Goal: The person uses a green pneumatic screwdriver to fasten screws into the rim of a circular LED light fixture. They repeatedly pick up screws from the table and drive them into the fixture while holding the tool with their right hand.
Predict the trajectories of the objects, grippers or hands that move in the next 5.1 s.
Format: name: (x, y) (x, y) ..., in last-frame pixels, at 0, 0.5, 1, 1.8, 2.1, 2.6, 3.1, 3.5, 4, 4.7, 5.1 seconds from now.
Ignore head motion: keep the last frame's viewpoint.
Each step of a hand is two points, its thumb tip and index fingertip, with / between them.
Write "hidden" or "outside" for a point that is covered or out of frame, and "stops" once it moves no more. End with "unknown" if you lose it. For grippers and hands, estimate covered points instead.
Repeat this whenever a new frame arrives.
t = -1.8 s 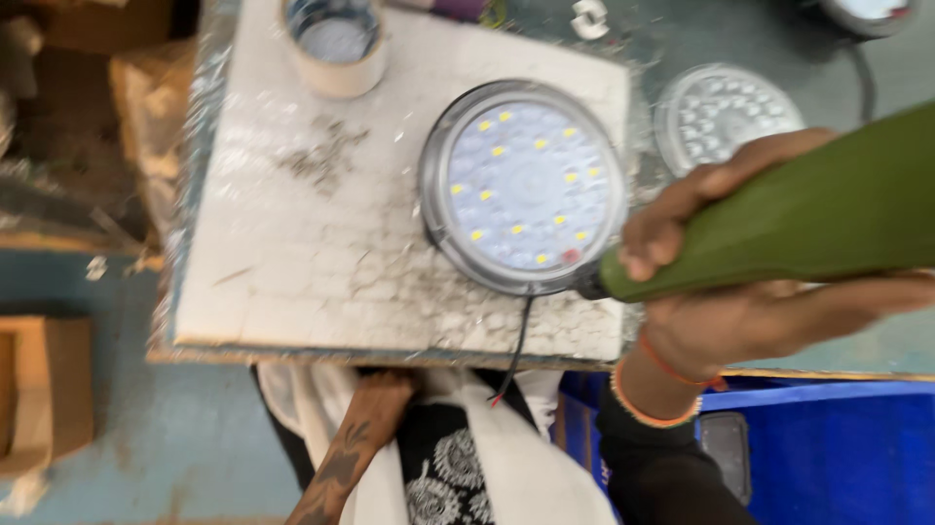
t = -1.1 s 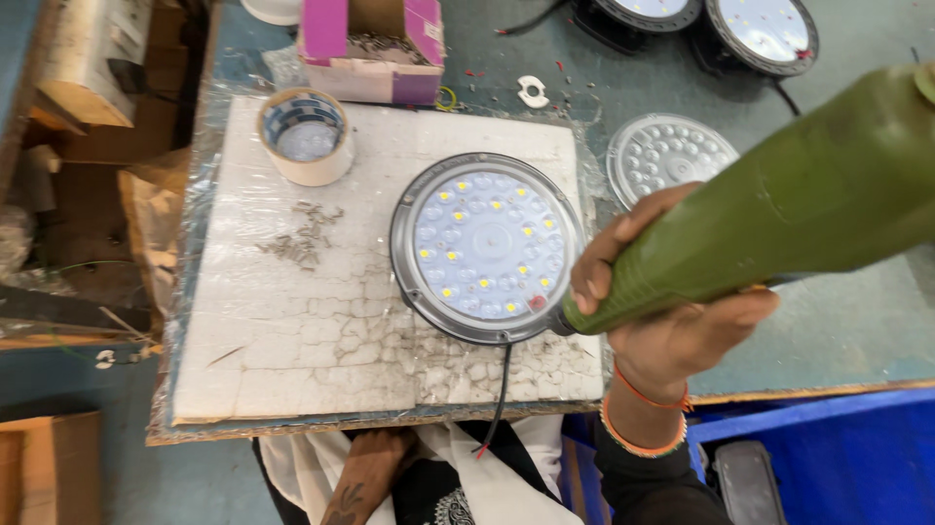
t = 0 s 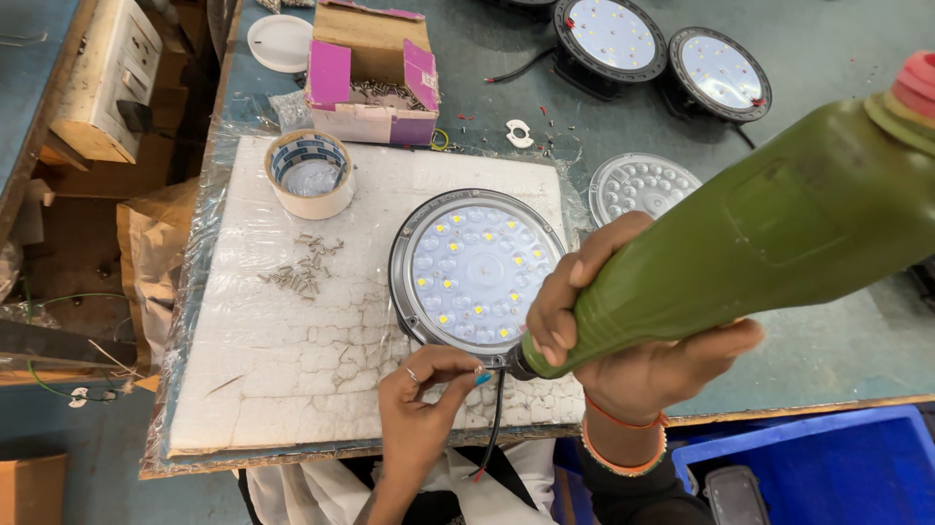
green pneumatic screwdriver: (738, 245) (705, 251) (685, 243) (652, 254) (652, 264) (658, 269) (749, 288) (763, 273) (778, 243) (781, 256) (787, 247)
round LED light fixture with clear cover: (479, 276) (479, 276) (479, 276) (479, 276) (479, 276) (476, 260) (476, 258) (480, 267) (492, 236) (480, 253) (480, 253)
left hand: (476, 376)/(469, 354) (490, 376)/(466, 328) (498, 374)/(480, 314) (497, 382)/(478, 332) (484, 369)/(493, 324) (461, 346)/(485, 306) (456, 338)/(482, 306) (465, 345)/(491, 304) (490, 321)/(522, 290) (495, 399)/(502, 374) (493, 401)/(504, 381)
right hand: (789, 335)/(595, 279) (737, 339)/(571, 283) (702, 322)/(569, 264) (654, 327)/(552, 272) (661, 334)/(555, 278) (640, 346)/(544, 290) (845, 349)/(724, 269) (845, 336)/(689, 261) (835, 311)/(682, 257) (798, 326)/(658, 258) (805, 324)/(656, 259)

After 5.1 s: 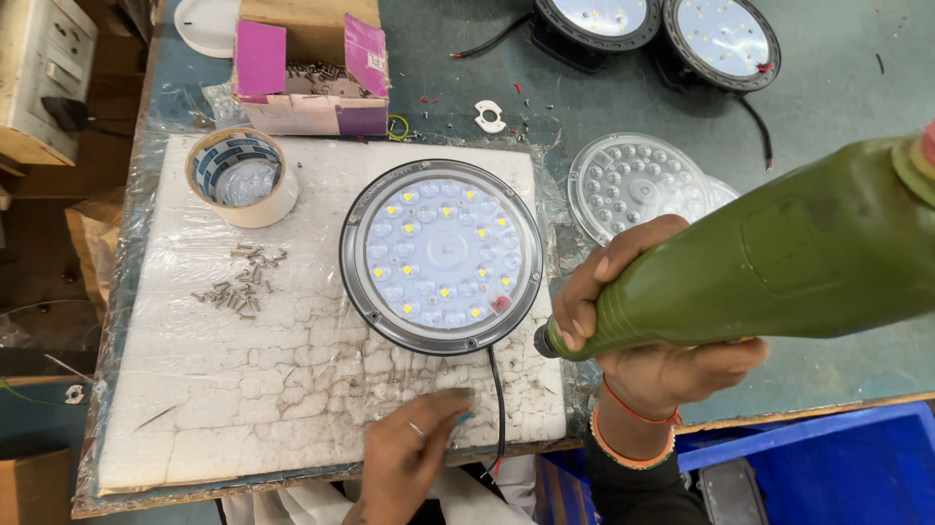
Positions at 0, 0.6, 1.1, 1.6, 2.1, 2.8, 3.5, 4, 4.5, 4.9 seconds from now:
green pneumatic screwdriver: (760, 262) (711, 263) (684, 273) (675, 279) (656, 267) (617, 251) (646, 258) (653, 263) (650, 266) (638, 250)
left hand: (456, 418)/(466, 397) (473, 376)/(461, 339) (479, 383)/(467, 343) (479, 380)/(469, 345) (477, 369)/(469, 340) (477, 366)/(453, 321) (441, 351)/(455, 315) stops
right hand: (775, 365)/(614, 270) (725, 386)/(552, 298) (712, 386)/(548, 303) (704, 391)/(546, 299) (675, 378)/(539, 282) (620, 345)/(521, 262) (662, 351)/(544, 267) (683, 355)/(556, 267) (681, 343)/(558, 265) (696, 315)/(545, 264)

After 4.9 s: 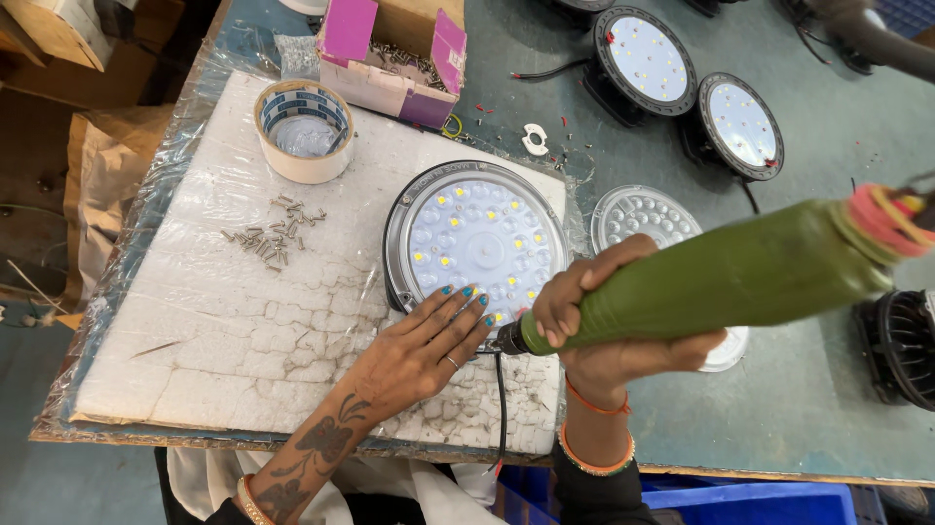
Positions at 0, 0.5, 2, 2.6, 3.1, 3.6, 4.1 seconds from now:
green pneumatic screwdriver: (701, 284) (708, 313) (742, 301) (731, 298) (776, 268) (772, 268) (748, 268)
small metal screw: hidden hidden hidden hidden (354, 237) (451, 334) (463, 342)
left hand: (456, 351)/(483, 321) (456, 354)/(483, 323) (292, 249)/(301, 238) (310, 238)/(311, 232) (337, 248)/(349, 231) (442, 344)/(451, 337) (455, 346)/(464, 351)
right hand: (751, 352)/(602, 282) (732, 394)/(595, 299) (782, 378)/(642, 305) (777, 372)/(641, 293) (813, 369)/(637, 283) (816, 380)/(610, 279) (792, 377)/(603, 275)

